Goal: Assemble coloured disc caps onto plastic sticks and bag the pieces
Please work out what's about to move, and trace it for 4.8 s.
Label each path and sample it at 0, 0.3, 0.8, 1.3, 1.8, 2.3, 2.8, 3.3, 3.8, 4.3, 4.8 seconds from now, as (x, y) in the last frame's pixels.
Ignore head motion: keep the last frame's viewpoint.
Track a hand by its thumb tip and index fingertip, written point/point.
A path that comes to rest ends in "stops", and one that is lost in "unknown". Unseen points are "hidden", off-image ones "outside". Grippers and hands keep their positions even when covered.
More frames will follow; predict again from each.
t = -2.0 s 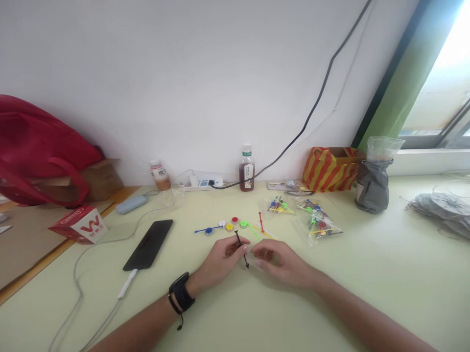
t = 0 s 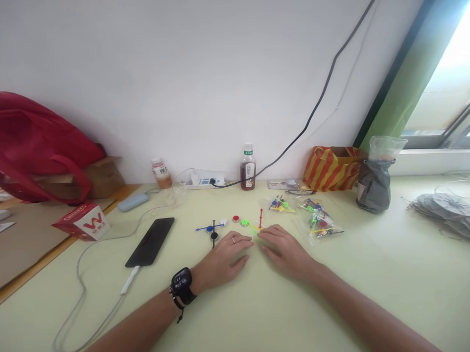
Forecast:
yellow disc cap: hidden (249, 251) (249, 255) (254, 250) (248, 234) (248, 231) (257, 240) (259, 245) (255, 241) (257, 244) (261, 247)
yellow arrow stick: (258, 229) (258, 229) (263, 228) (269, 227) (275, 227) (265, 236) (261, 243) (266, 245) (263, 239) (264, 242) (270, 250)
left hand: (247, 259)/(259, 247) (248, 256)/(257, 251) (251, 260)/(257, 255) (257, 254)/(265, 248) (254, 238)/(257, 230) (254, 240)/(250, 229) (263, 250)/(264, 239) (265, 251)/(266, 247) (259, 247)/(254, 242) (259, 249)/(258, 246) (264, 252)/(268, 247)
right hand: (267, 248)/(257, 243) (271, 241)/(266, 241) (271, 243)/(261, 235) (276, 236)/(273, 238) (277, 227)/(271, 225) (272, 235)/(267, 237) (266, 242)/(262, 239) (262, 246)/(262, 234) (264, 239)/(259, 235) (267, 235)/(265, 232) (268, 233)/(265, 230)

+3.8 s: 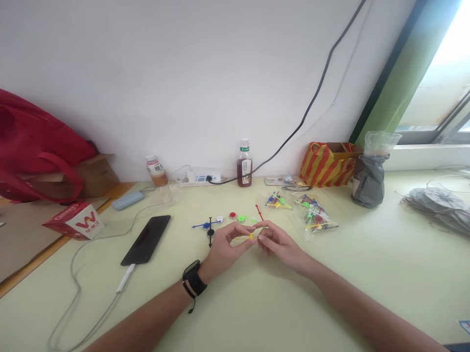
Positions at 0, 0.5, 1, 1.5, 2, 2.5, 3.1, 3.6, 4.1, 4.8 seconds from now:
yellow arrow stick: (254, 235) (255, 237) (258, 247) (259, 244) (258, 243) (258, 245) (258, 246) (249, 243) (236, 267) (225, 250)
left hand: (255, 242)/(250, 238) (255, 244)/(254, 242) (260, 248)/(264, 243) (256, 243)/(255, 235) (255, 241)/(254, 234) (254, 239)/(255, 233) (256, 242)/(255, 236) (258, 243)/(258, 241) (253, 255)/(254, 247) (225, 235)/(248, 228)
right hand: (260, 235)/(256, 231) (263, 231)/(261, 228) (263, 229)/(261, 226) (268, 231)/(262, 214) (262, 235)/(267, 241) (263, 239)/(258, 219) (261, 238)/(263, 238) (258, 244)/(251, 246) (266, 245)/(258, 233) (267, 246)/(258, 239)

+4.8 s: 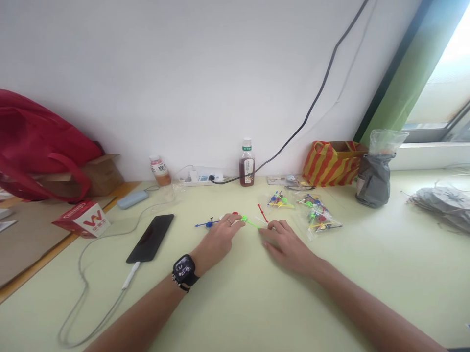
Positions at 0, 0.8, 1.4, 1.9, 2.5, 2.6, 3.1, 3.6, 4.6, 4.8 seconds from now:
yellow arrow stick: (227, 248) (217, 230) stops
green disc cap: (244, 219) (248, 231) (254, 237) (257, 236) (256, 239) (256, 239) (257, 240) (257, 241) (261, 247) (260, 245)
green arrow stick: (255, 225) (261, 234) (268, 238) (265, 234) (258, 240) (258, 240) (258, 240) (258, 241) (263, 246) (263, 244)
left hand: (227, 234)/(250, 227) (251, 241)/(255, 227) (261, 242)/(258, 237) (261, 243)/(264, 235) (257, 244)/(263, 236) (257, 244)/(263, 235) (258, 244)/(264, 237) (258, 245)/(265, 238) (262, 253)/(264, 249) (264, 255)/(264, 248)
right hand: (269, 245)/(260, 239) (273, 240)/(269, 244) (263, 236)/(266, 240) (262, 235)/(261, 239) (262, 244)/(263, 243) (261, 243)/(262, 245) (262, 241)/(263, 244) (263, 242)/(263, 239) (265, 235)/(266, 233) (265, 232)/(266, 232)

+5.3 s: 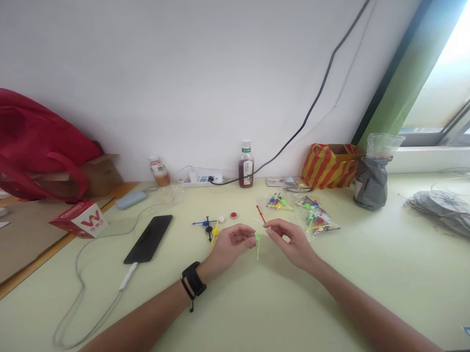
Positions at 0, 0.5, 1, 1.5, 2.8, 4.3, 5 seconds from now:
green arrow stick: (258, 245) (256, 241) (259, 237) (250, 245) (227, 282) hidden hidden
white arrow stick: (258, 220) (258, 220) (258, 220) (258, 220) (258, 220) (261, 238) (263, 232)
left hand: (257, 241)/(255, 235) (255, 236)/(252, 232) (257, 241)/(256, 236) (252, 233)/(251, 235) (254, 248)/(255, 248) (228, 228)/(235, 216) (242, 232)/(251, 223)
right hand: (268, 231)/(264, 229) (266, 235)/(277, 250) (259, 244)/(260, 243) (266, 244)/(258, 224) (271, 242)/(263, 232) (273, 239)/(267, 244) (275, 238)/(272, 242)

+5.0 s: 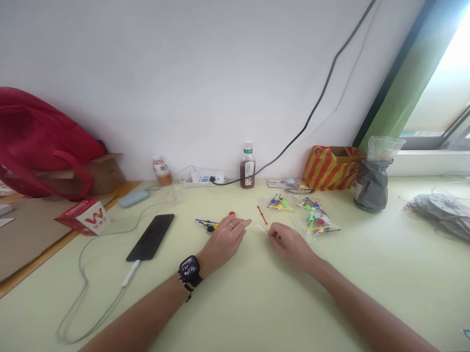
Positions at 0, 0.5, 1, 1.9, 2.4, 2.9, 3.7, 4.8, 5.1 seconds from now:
white disc cap: hidden hidden (254, 246) (254, 231) (254, 234) (260, 232) (263, 243) (259, 237) (258, 238)
white arrow stick: (264, 232) (268, 234) (277, 230) (254, 234) (256, 236) (259, 237) (264, 246) (261, 244) (260, 245)
left hand: (243, 232)/(253, 223) (241, 231)/(252, 226) (258, 254)/(259, 250) (259, 243)/(260, 230) (257, 240)/(261, 233) (257, 245)/(264, 238) (264, 250)/(267, 241) (259, 243)/(259, 237) (260, 243)/(258, 236)
right hand: (276, 239)/(273, 242) (274, 237)/(268, 238) (272, 228)/(270, 233) (264, 235)/(263, 235) (264, 237)/(263, 237) (266, 231)/(266, 231) (268, 229)/(264, 222) (264, 240)/(263, 236) (268, 238)/(264, 224)

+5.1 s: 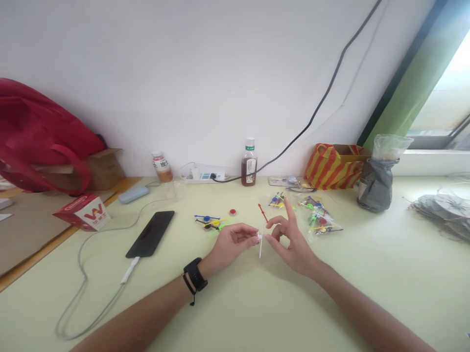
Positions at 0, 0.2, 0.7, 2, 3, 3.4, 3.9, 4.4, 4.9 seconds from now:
white disc cap: (259, 237) (258, 234) (257, 237) hidden hidden hidden (220, 230) stops
white arrow stick: (261, 244) (260, 241) (258, 241) hidden hidden hidden hidden (219, 232) (219, 232)
red disc cap: (233, 211) (233, 211) (233, 211) (233, 211) (243, 226) (248, 233) (255, 236) (257, 242) (263, 245)
red arrow stick: (263, 213) (263, 213) (263, 213) (261, 242) (266, 232) (261, 233) (254, 238) (256, 243) (261, 251)
left hand: (261, 241)/(259, 235) (259, 240)/(258, 232) (259, 237)/(261, 236) (239, 231)/(244, 234) (243, 229)/(249, 226) (256, 238)/(253, 234) (260, 242)/(261, 237) (259, 248)/(261, 245) (263, 248)/(264, 242)
right hand: (269, 236)/(265, 222) (270, 234)/(284, 255) (262, 240)/(259, 241) (272, 241)/(259, 236) (273, 234)/(273, 240) (269, 231)/(263, 235) (265, 237)/(258, 234) (267, 233)/(262, 232) (271, 227)/(267, 218)

